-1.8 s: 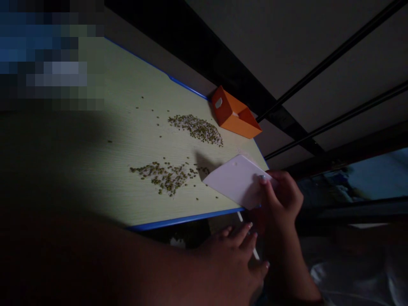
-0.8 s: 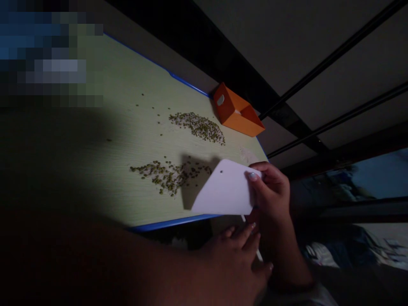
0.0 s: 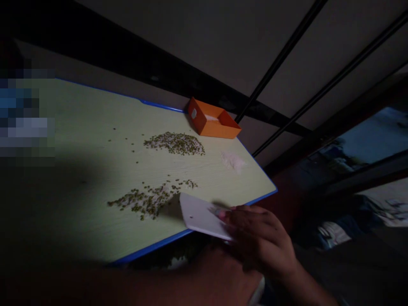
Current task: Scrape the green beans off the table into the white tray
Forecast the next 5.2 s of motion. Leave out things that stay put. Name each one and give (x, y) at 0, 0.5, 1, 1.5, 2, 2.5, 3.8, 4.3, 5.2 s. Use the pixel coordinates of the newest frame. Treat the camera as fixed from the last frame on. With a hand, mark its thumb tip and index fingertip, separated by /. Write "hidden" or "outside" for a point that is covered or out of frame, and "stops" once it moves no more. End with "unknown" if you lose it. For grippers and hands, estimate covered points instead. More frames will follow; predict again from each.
white plastic scraper: (205, 217) (230, 198) (216, 195) (220, 188) (236, 174) (230, 173) (232, 170) (235, 183) (234, 186)
left hand: (256, 290)/(254, 272) (253, 286)/(261, 262) (254, 292)/(257, 264) (255, 285)/(266, 259) (252, 281)/(267, 259) (256, 280)/(266, 257) (254, 279)/(268, 260) (258, 281)/(267, 260) (259, 283)/(268, 260)
right hand: (228, 232)/(221, 232) (249, 218)/(243, 210) (235, 215)/(227, 214) (236, 208)/(230, 205) (246, 187)/(242, 186) (244, 187)/(239, 185) (244, 177)/(238, 178) (253, 189)/(248, 191) (255, 196)/(251, 197)

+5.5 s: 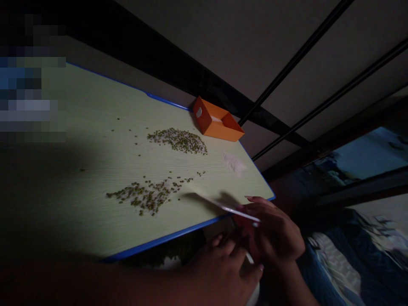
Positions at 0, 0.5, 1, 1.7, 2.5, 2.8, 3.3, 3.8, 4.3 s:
white plastic scraper: (228, 209) (228, 188) (226, 186) (229, 184) (223, 224) (228, 208) (218, 191) stops
right hand: (254, 221)/(248, 215) (244, 206)/(240, 199) (245, 200)/(239, 197) (248, 194)/(243, 195) (259, 239)/(248, 231) (252, 226)/(246, 217) (240, 209)/(232, 204) (243, 206)/(235, 201) (238, 210)/(232, 207)

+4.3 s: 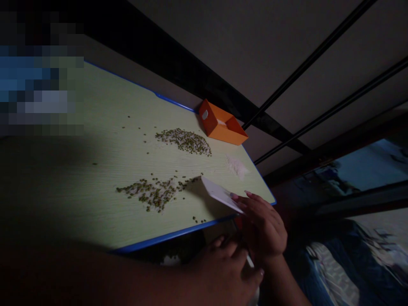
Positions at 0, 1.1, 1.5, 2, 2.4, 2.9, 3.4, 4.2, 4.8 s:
white plastic scraper: (221, 194) (221, 185) (222, 192) (223, 188) (226, 182) (220, 197) (226, 204) (226, 216) (226, 209)
right hand: (241, 212)/(235, 208) (239, 197)/(233, 194) (243, 207)/(236, 204) (239, 203)/(234, 200) (241, 193)/(234, 193) (244, 208)/(237, 207) (251, 219)/(247, 215) (257, 234)/(248, 224) (251, 224)/(248, 219)

